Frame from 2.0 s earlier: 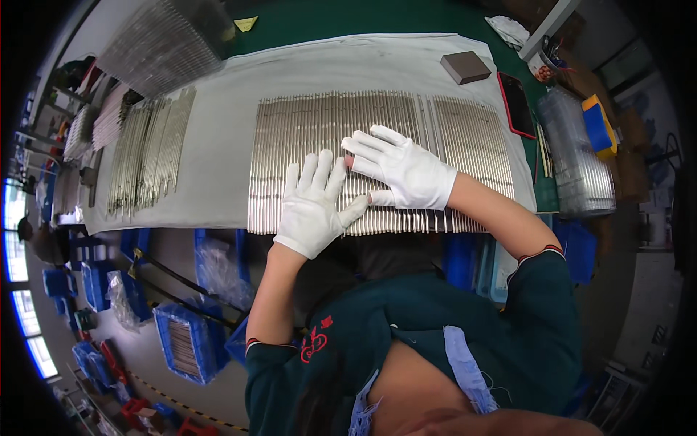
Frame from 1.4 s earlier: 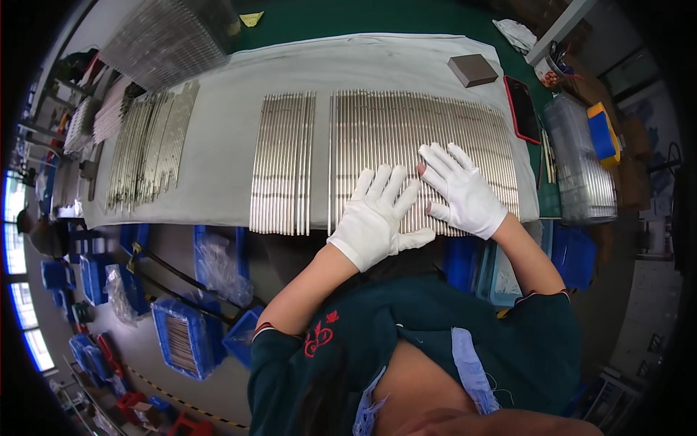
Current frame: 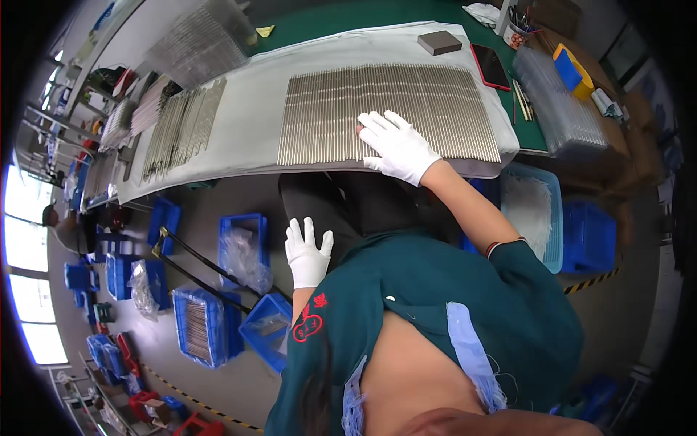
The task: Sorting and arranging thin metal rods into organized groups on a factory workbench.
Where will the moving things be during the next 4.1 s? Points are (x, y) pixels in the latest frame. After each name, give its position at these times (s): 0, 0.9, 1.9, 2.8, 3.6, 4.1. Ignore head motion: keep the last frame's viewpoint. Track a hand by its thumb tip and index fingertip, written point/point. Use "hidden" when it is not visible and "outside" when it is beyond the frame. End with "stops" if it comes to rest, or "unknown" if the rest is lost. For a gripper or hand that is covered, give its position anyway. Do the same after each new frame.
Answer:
left hand: (330, 233)/(308, 216) (335, 228)/(329, 214) (304, 284)/(301, 281) (291, 262)/(295, 261) (357, 188)/(340, 141) (351, 188)/(332, 144)
right hand: (365, 165)/(362, 129) (341, 154)/(343, 118) (377, 152)/(367, 127) (422, 146)/(413, 115) (378, 181)/(360, 147) (363, 194)/(356, 148)

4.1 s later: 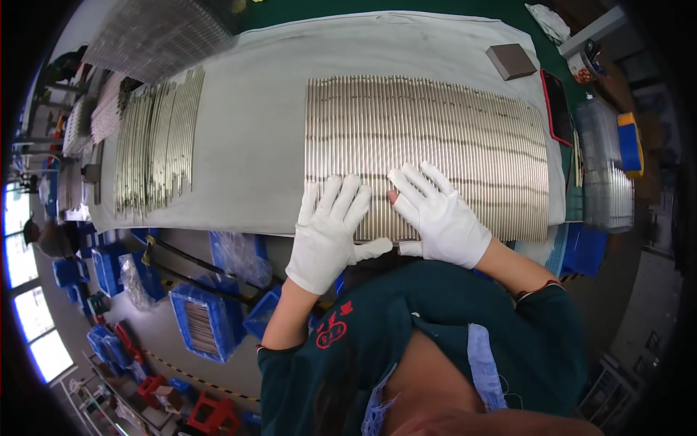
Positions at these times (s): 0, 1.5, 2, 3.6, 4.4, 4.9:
row of thin metal rods: (427, 156) (430, 158) (432, 158) (418, 149) (420, 138) (403, 144)
left hand: (387, 246)/(365, 188) (400, 239)/(391, 183) (414, 236)/(403, 180) (408, 234)/(393, 178) (404, 218)/(380, 165) (361, 222)/(328, 176)
right hand: (399, 252)/(394, 193) (419, 245)/(416, 195) (427, 248)/(428, 194) (434, 220)/(428, 178) (438, 204)/(436, 158) (438, 206)/(439, 161)

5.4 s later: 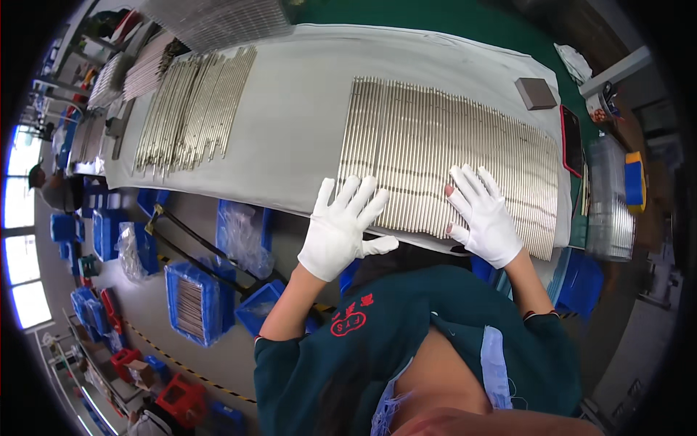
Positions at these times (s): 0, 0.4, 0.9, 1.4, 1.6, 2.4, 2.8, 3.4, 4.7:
dark brown sanding block: (535, 93) (535, 93) (535, 93) (535, 93) (535, 93) (535, 93) (535, 93) (527, 90) (515, 125)
left hand: (393, 242)/(378, 191) (353, 227)/(329, 179) (411, 246)/(407, 196) (440, 250)/(447, 200) (418, 245)/(420, 197) (423, 241)/(427, 190) (487, 250)/(496, 191) (471, 246)/(474, 195) (483, 248)/(508, 212)
right hand: (449, 230)/(450, 189) (444, 230)/(448, 190) (445, 236)/(449, 192) (451, 241)/(459, 196) (464, 240)/(474, 197) (465, 240)/(476, 199) (485, 235)/(502, 188) (515, 94)/(529, 75) (517, 123)/(524, 95)

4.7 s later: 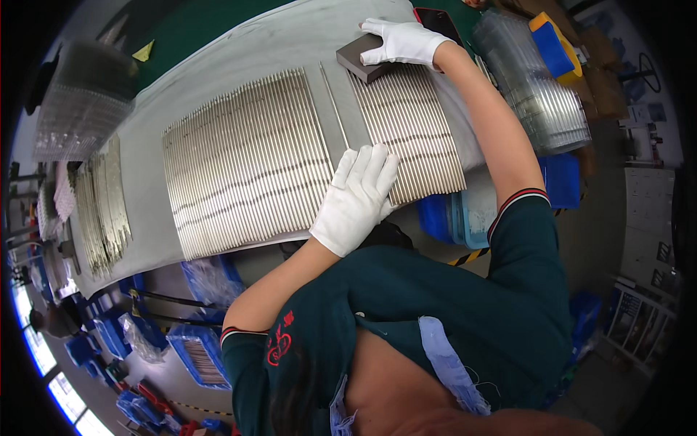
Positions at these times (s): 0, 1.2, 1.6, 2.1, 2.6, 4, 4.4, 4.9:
dark brown sanding block: (365, 58) (360, 79) (346, 86) (352, 24) (347, 21) stops
left hand: (386, 203)/(390, 155) (407, 212)/(387, 179) (406, 210)/(389, 176) (394, 212)/(381, 164) (350, 230)/(328, 178) (374, 223)/(356, 163) (367, 221)/(355, 163) (353, 222)/(342, 177)
right hand: (361, 56)/(365, 22) (370, 83)/(352, 58) (367, 86)/(345, 63) (355, 18)/outside (399, 164)/(386, 119) (386, 224)/(374, 167) (377, 223)/(364, 168) (382, 230)/(367, 186)

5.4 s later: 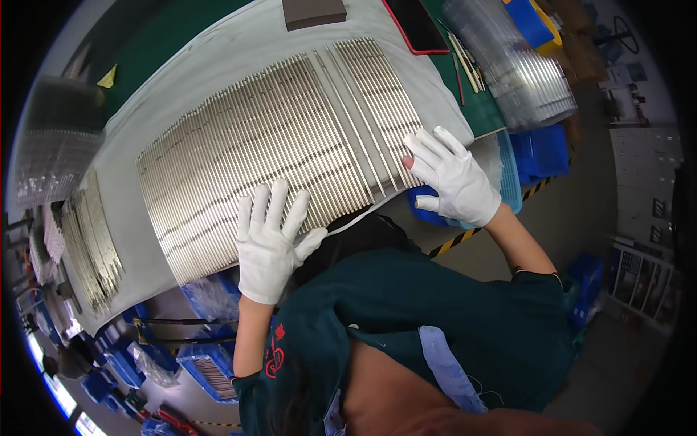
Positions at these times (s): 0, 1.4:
row of thin metal rods: (283, 150) (270, 159)
right hand: (417, 201)/(407, 162) (383, 218)/(360, 180)

